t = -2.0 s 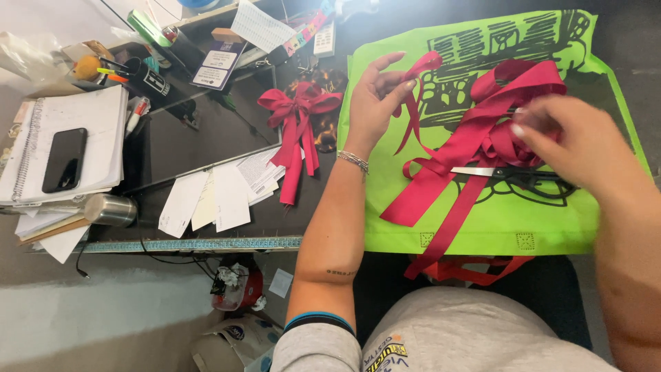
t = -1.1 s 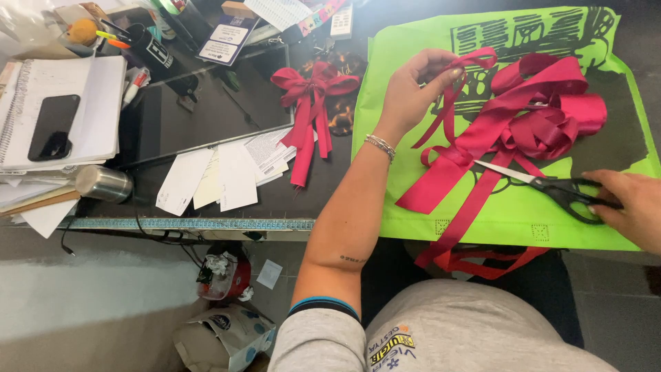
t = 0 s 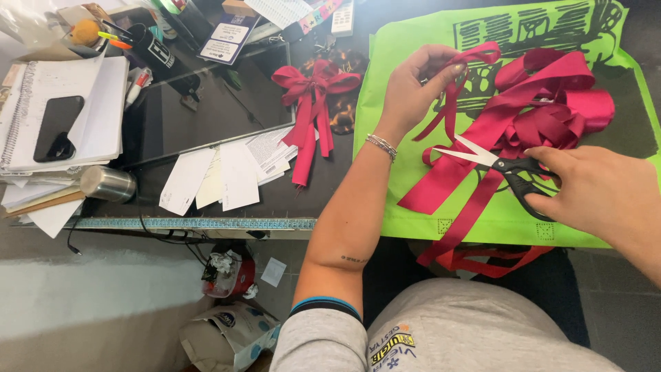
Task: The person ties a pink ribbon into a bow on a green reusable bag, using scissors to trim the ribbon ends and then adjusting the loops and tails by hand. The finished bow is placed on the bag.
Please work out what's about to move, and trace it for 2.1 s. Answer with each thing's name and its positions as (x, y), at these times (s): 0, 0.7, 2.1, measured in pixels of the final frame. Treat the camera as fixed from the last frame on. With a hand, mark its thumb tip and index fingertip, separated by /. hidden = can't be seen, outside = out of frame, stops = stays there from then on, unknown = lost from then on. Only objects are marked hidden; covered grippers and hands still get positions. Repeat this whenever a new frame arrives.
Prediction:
black-handled scissors: (506, 166) (508, 167) (645, 153)
small narrow pink ribbon bow: (458, 66) (455, 63) (350, 71)
left hand: (461, 70)/(460, 59) (457, 68)/(457, 56) (336, 87)/(344, 49)
right hand: (531, 191)/(534, 152) (534, 190)/(538, 160) (611, 181)/(634, 158)

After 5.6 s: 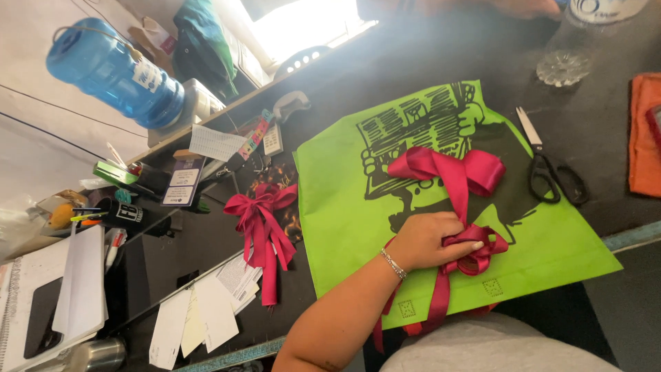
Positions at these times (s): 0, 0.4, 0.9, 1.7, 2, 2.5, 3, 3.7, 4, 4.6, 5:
wide pink satin ribbon with rolled end: (454, 174) (436, 182) (465, 179) (486, 101) (476, 117) (459, 146) (455, 197) (447, 219) (432, 146) (408, 185) (426, 174)
tangled narrow pink ribbon: (470, 251) (391, 207) (412, 226) (361, 196) (366, 185) (361, 184) stops
left hand: (476, 244)/(449, 246) (388, 192)/(392, 192) (426, 212)/(417, 193) (353, 196)/(359, 188) (352, 190)/(357, 174) (424, 207)/(426, 206) (382, 218)/(359, 158) (381, 188)/(398, 182) (386, 214)/(405, 218) (407, 211)/(412, 189) (413, 220)/(401, 182)

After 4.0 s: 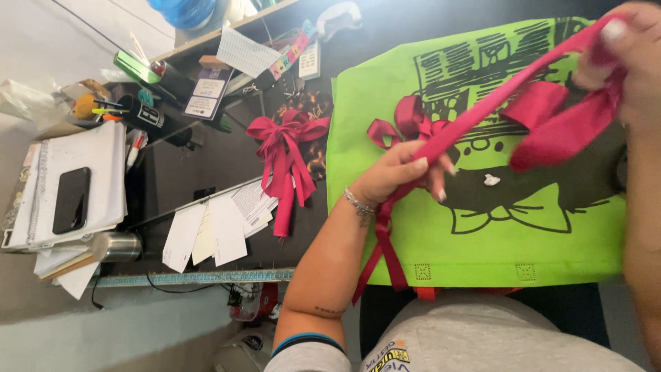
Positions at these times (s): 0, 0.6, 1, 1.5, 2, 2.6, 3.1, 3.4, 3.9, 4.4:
wide pink satin ribbon with rolled end: (506, 93) (459, 138) (485, 129) (468, 141) (444, 129) (442, 125) (450, 147) (441, 158) (431, 150) (433, 124)
left hand: (432, 165)/(451, 174) (457, 166)/(468, 141) (460, 179)/(459, 130) (460, 164)/(452, 118) (427, 150)/(409, 93) (440, 154)/(404, 167) (429, 143)/(421, 169) (433, 154)/(412, 187) (427, 144)/(431, 115) (427, 157)/(415, 94)
right hand: (597, 34)/(596, 45) (452, 164)/(427, 126) (510, 75)/(534, 73) (470, 134)/(459, 107) (452, 148)/(442, 140) (480, 129)/(471, 82) (469, 153)/(469, 84) (469, 158)/(441, 130) (464, 156)/(431, 120) (451, 138)/(438, 134)

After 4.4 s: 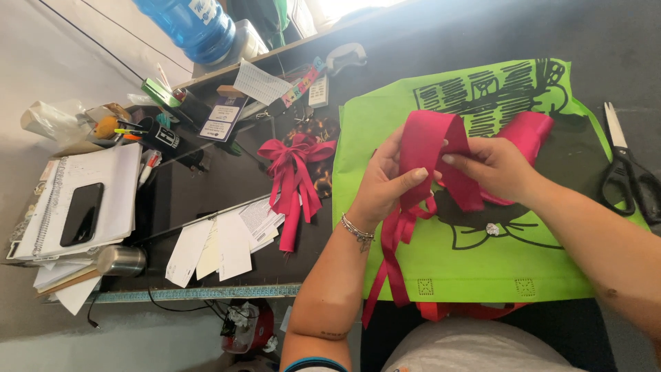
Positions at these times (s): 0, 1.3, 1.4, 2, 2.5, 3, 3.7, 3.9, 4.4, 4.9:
wide pink satin ribbon with rolled end: (432, 145) (446, 156) (446, 156) (482, 162) (448, 156) (445, 170) (446, 158) (446, 159) (442, 153) (434, 150)
left hand: (427, 171)/(416, 118) (438, 186)/(436, 128) (442, 184)/(431, 127) (441, 170)/(450, 162) (436, 164)/(445, 167) (418, 151)/(429, 150) (422, 167)/(437, 137) (429, 170)/(444, 146) (434, 162)/(444, 156) (432, 157)/(446, 150)
right hand: (448, 159)/(437, 155) (433, 175)/(427, 176) (435, 170)/(429, 176) (515, 92)/(495, 93) (464, 155)/(451, 149) (463, 190)/(459, 199) (465, 158)/(450, 155) (460, 154)/(448, 159) (469, 148)/(452, 148) (457, 158)/(459, 150)

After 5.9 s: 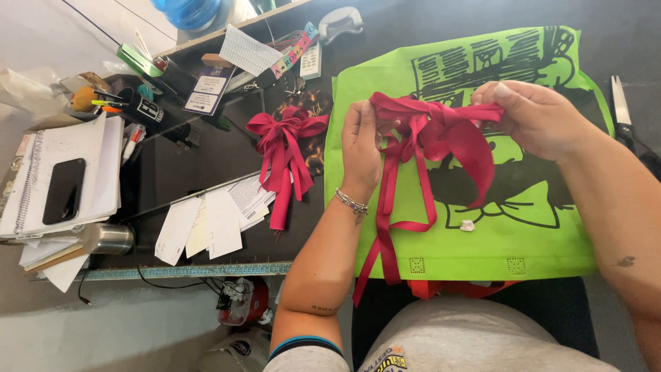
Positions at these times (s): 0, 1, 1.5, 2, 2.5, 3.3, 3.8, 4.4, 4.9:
wide pink satin ribbon with rolled end: (434, 116) (437, 140) (434, 138) (437, 138) (433, 135) (412, 113) (412, 113) (430, 128) (423, 120)
left hand: (368, 107)/(384, 113) (447, 141)/(444, 137) (443, 139)/(439, 150) (454, 147)/(452, 138) (444, 140)/(444, 152) (409, 115)/(411, 112) (401, 113)/(403, 105) (405, 119)/(416, 116) (384, 110)/(389, 128)
right hand: (493, 88)/(476, 112) (503, 76)/(504, 105) (496, 98)/(492, 68) (507, 88)/(500, 67) (513, 81)/(518, 52) (461, 140)/(459, 140) (496, 142)/(494, 145) (483, 91)/(486, 96) (515, 63)/(521, 80)

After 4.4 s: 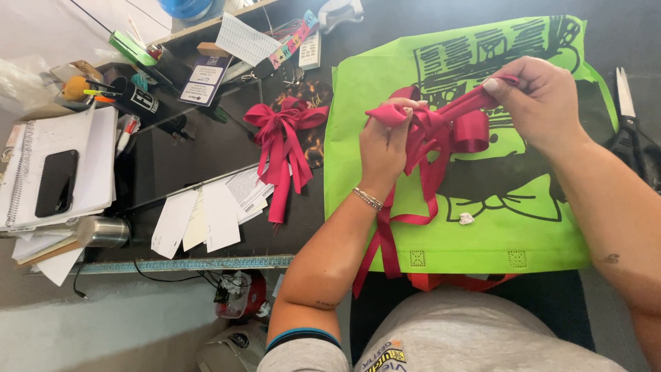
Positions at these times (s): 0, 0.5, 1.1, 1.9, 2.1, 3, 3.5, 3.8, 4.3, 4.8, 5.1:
wide pink satin ribbon with rolled end: (432, 119) (424, 111) (442, 122) (400, 102) (397, 100) (392, 115) (387, 120) (392, 118) (436, 120) (431, 107) (440, 114)
left hand: (407, 109)/(417, 106) (385, 100)/(389, 119) (450, 140)/(443, 120) (400, 105)/(405, 113) (393, 103)/(399, 107) (365, 97)/(383, 96) (341, 93)/(355, 108) (347, 89)/(358, 109) (439, 129)/(419, 87) (427, 114)/(415, 86) (434, 121)/(432, 96)
right hand: (486, 81)/(489, 86) (519, 52)/(524, 70) (511, 59)/(519, 61) (471, 123)/(480, 55) (476, 124)/(475, 85) (481, 136)/(471, 138) (498, 146)/(525, 152) (506, 147)/(533, 149) (556, 43)/(548, 50) (461, 99)/(474, 109) (449, 127)/(462, 115)

